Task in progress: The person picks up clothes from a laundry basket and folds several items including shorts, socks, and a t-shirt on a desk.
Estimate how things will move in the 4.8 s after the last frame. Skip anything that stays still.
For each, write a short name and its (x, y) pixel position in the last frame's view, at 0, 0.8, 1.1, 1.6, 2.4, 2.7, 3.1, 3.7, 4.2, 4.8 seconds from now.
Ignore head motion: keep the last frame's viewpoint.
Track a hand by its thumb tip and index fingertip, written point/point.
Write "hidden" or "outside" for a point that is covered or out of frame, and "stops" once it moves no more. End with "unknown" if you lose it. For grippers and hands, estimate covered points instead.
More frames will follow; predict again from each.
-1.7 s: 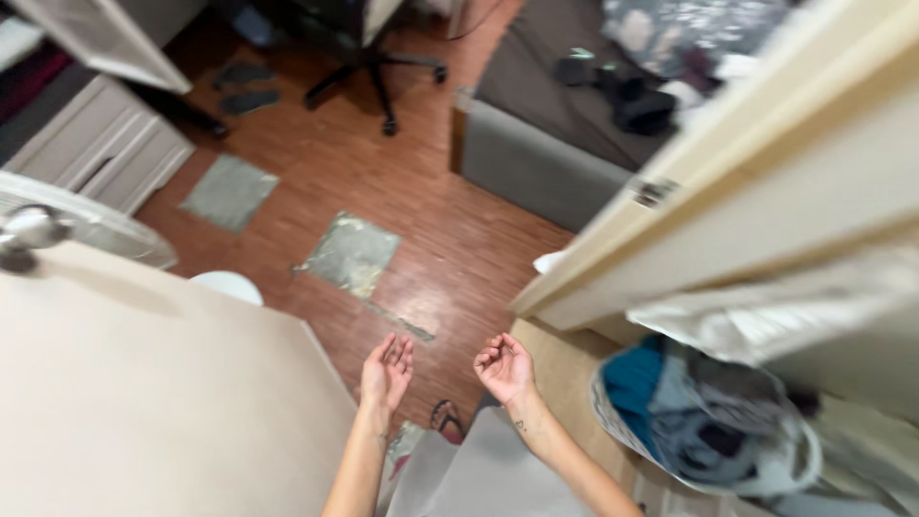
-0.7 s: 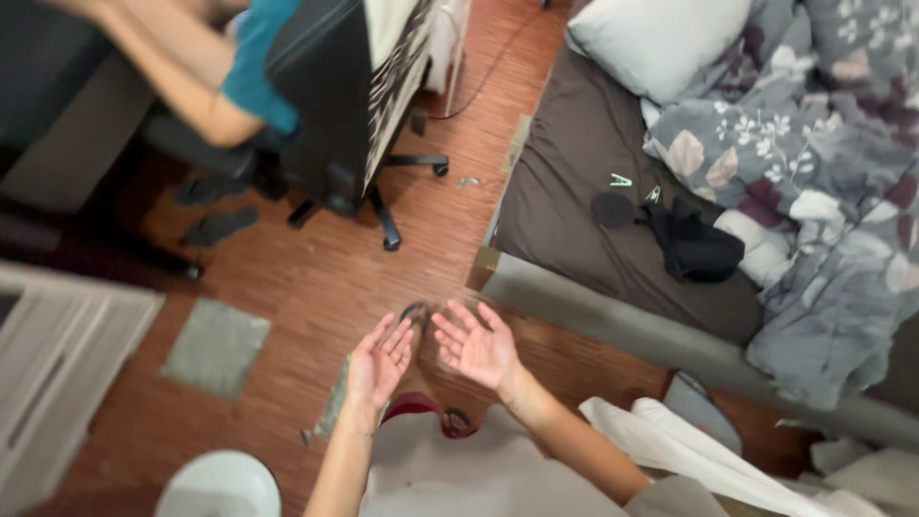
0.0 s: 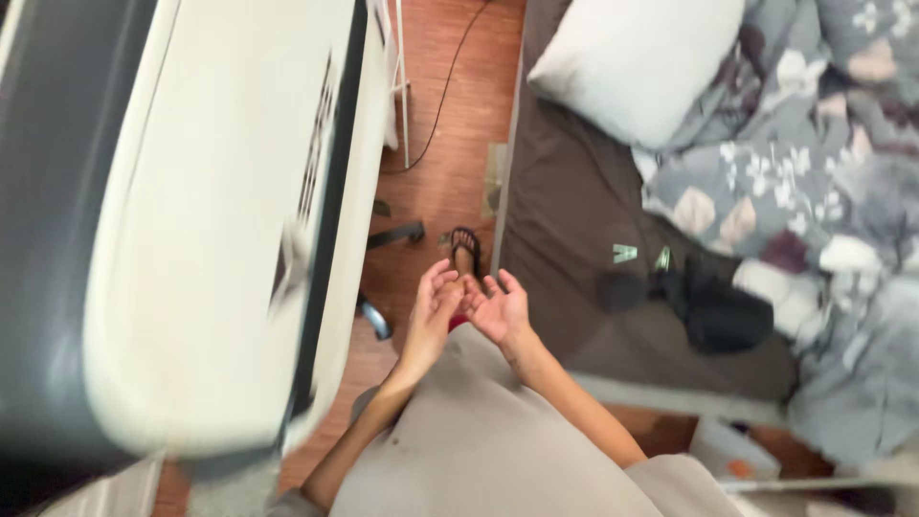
bunch of white and black clothes: hidden (347, 68) (347, 68) (347, 68) (347, 68) (347, 68) (347, 68) (350, 72) (325, 85) (351, 42)
bundle of light blue towel and dark clothes: hidden (315, 94) (315, 94) (315, 94) (315, 94) (315, 94) (315, 94) (315, 94) (320, 101) (326, 110)
left hand: (454, 292)/(445, 263) outside outside outside outside outside (362, 53)/(371, 63) (379, 54)/(394, 53) (360, 62)/(378, 76) outside/(359, 39)
right hand: (501, 272)/(486, 277) outside outside outside outside outside (340, 45)/(335, 75) (325, 71)/(324, 71) (297, 84)/(286, 102) (332, 96)/(312, 110)

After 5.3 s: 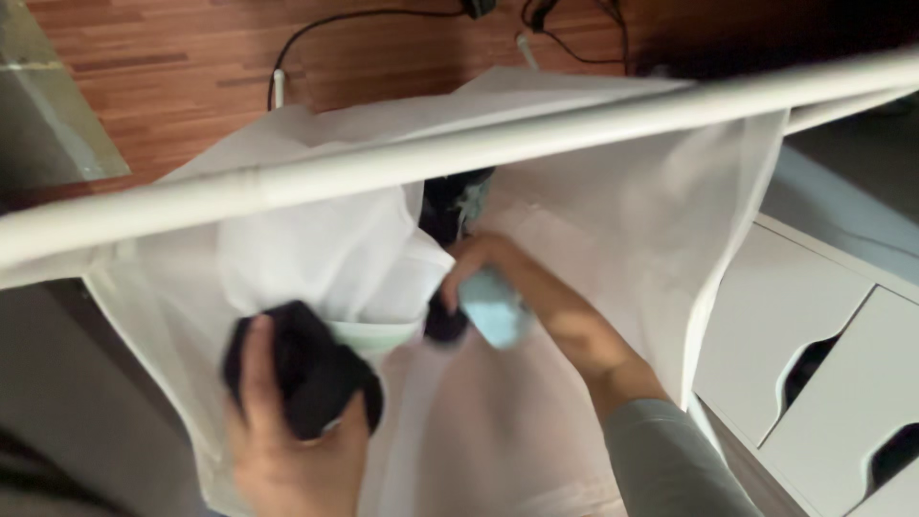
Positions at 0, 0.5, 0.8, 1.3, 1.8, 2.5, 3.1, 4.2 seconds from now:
crumpled white garment: hidden hidden (475, 245) (586, 355) outside outside stops
bunch of white and black clothes: (323, 302) (294, 343) (306, 318) (434, 402) outside (385, 509) (397, 399) (443, 277)
bundle of light blue towel and dark clothes: (484, 302) (469, 205) (469, 205) (469, 205) (469, 205) (469, 205) hidden (618, 313)
left hand: (349, 380)/(262, 324) (308, 396)/(214, 335) (301, 383)/(204, 333) outside outside outside (432, 471)/(397, 409) (518, 422)/(461, 367)
right hand: (456, 308)/(448, 299) (425, 172)/(430, 149) (461, 296)/(468, 270) outside/(628, 452) outside (702, 495)/(684, 466) (435, 152)/(423, 133) (659, 312)/(660, 223)

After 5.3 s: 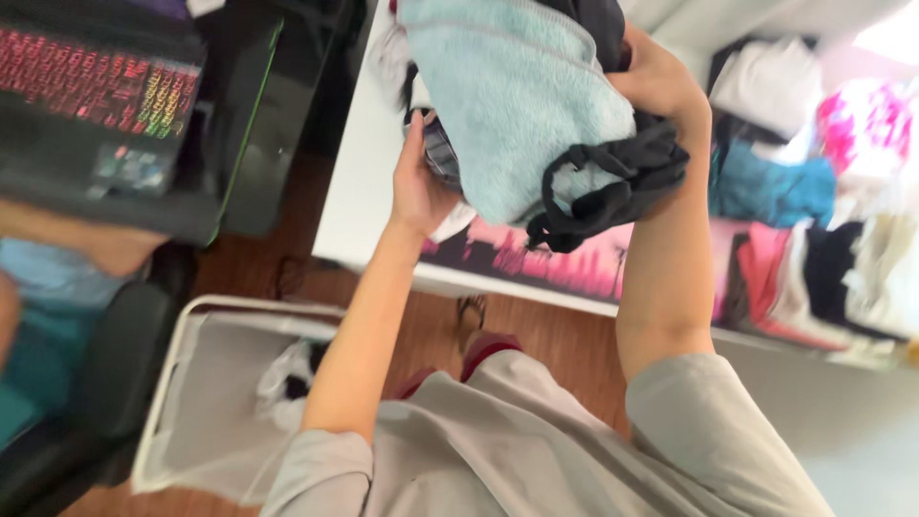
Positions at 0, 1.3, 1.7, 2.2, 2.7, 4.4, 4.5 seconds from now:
gray drawstring shorts: (586, 20) (548, 19) outside outside (595, 127) (607, 139) (564, 150)
bundle of light blue towel and dark clothes: (524, 122) (484, 153) (519, 92) (494, 54) stops
left hand: (413, 119)/(454, 103) (522, 180)/(499, 127) (561, 99)/(553, 40) outside (570, 64)/(562, 50) (534, 236)/(521, 205) (500, 246)/(485, 221)
right hand: (584, 88)/(577, 27) (593, 52)/(586, 61) outside outside (701, 144)/(701, 143) unknown

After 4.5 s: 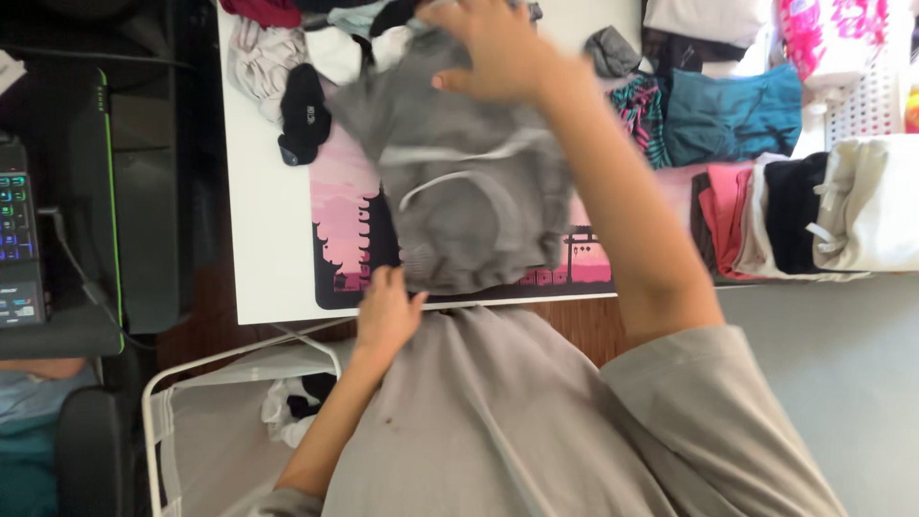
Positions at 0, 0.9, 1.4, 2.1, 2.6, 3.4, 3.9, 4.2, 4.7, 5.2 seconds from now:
gray drawstring shorts: (467, 172) (449, 186) (438, 211) (470, 234) (493, 248) (523, 242) (480, 223) (484, 227) (470, 225) (468, 211)
left hand: (424, 293)/(402, 268) (379, 240)/(365, 239) (354, 269)/(331, 265) (533, 182)/(544, 182) (546, 225)/(559, 233) (619, 212)/(652, 204) (480, 268)/(495, 240) (472, 273)/(482, 243) (402, 156)/(369, 158) (397, 145)/(378, 136)
right hand: (452, 77)/(463, 28) (573, 247)/(575, 232) (550, 298)/(544, 297) (558, 321)/(564, 313) (588, 326)/(583, 335) (605, 294)/(596, 291) (551, 205)/(535, 227) (638, 207)/(645, 202) (442, 154)/(455, 111) (506, 114)/(516, 90)

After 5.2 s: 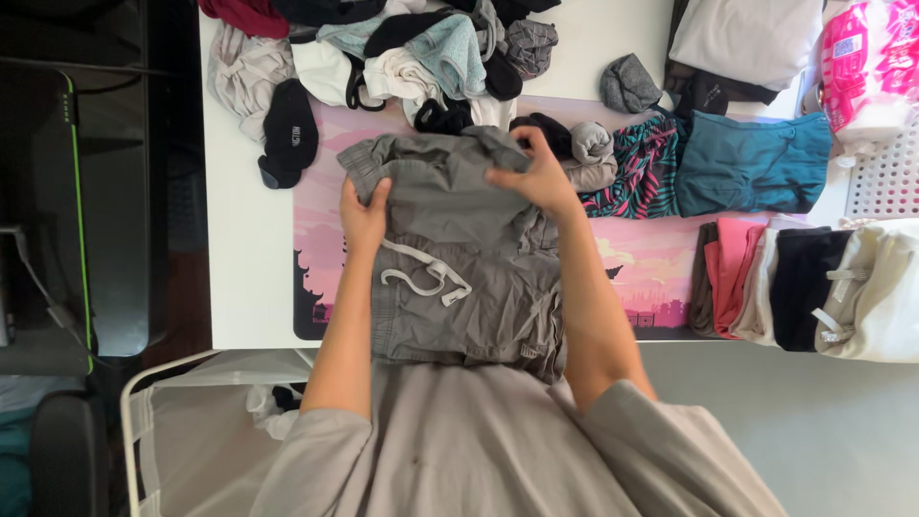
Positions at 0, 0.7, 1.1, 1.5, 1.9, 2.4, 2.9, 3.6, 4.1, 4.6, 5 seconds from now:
gray drawstring shorts: (457, 251) (453, 258) (450, 230) (452, 237) (464, 228) (469, 230) (496, 213) (467, 212) (502, 239) (478, 215) (478, 233)
left hand: (385, 178)/(366, 166) (367, 201)/(364, 189) (354, 189)/(342, 179) (468, 123)/(482, 105) (487, 71)/(488, 44) (458, 59)/(446, 35) (483, 10)/outside (550, 246)/(577, 238) (586, 265)/(595, 261) (568, 283)/(606, 277) (449, 310)/(471, 295)
right hand: (504, 156)/(518, 129) (511, 136)/(517, 135) (576, 72)/(589, 50) (524, 217)/(540, 192) (514, 228)/(527, 198) (564, 198)/(565, 190) (575, 207)/(591, 186) (557, 370)/(572, 350) (584, 363)/(585, 361) (586, 357)/(591, 360) (584, 349)/(607, 341)

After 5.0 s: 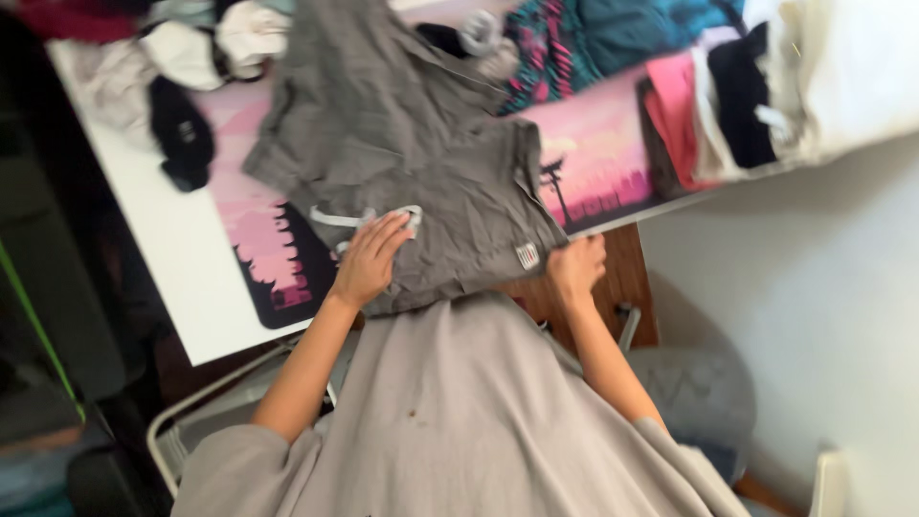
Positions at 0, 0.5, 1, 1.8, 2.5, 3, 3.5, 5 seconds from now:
gray drawstring shorts: (402, 165) (405, 167) (384, 157) (336, 187) (349, 213) (331, 232) (280, 188) (296, 213)
left hand: (394, 249)/(407, 226) (353, 301)/(379, 247) (370, 262)/(373, 235) (257, 260)/(205, 265) (310, 272)/(285, 242) (252, 303)/(267, 265) (184, 301)/(171, 246) (343, 219)/(342, 187)
right hand: (559, 252)/(580, 237) (501, 286)/(500, 252) (539, 221)/(526, 187) (449, 159)/(471, 123) (377, 149)/(325, 113) (366, 189)/(315, 151) (374, 103)/(375, 81) (419, 109)/(424, 133)

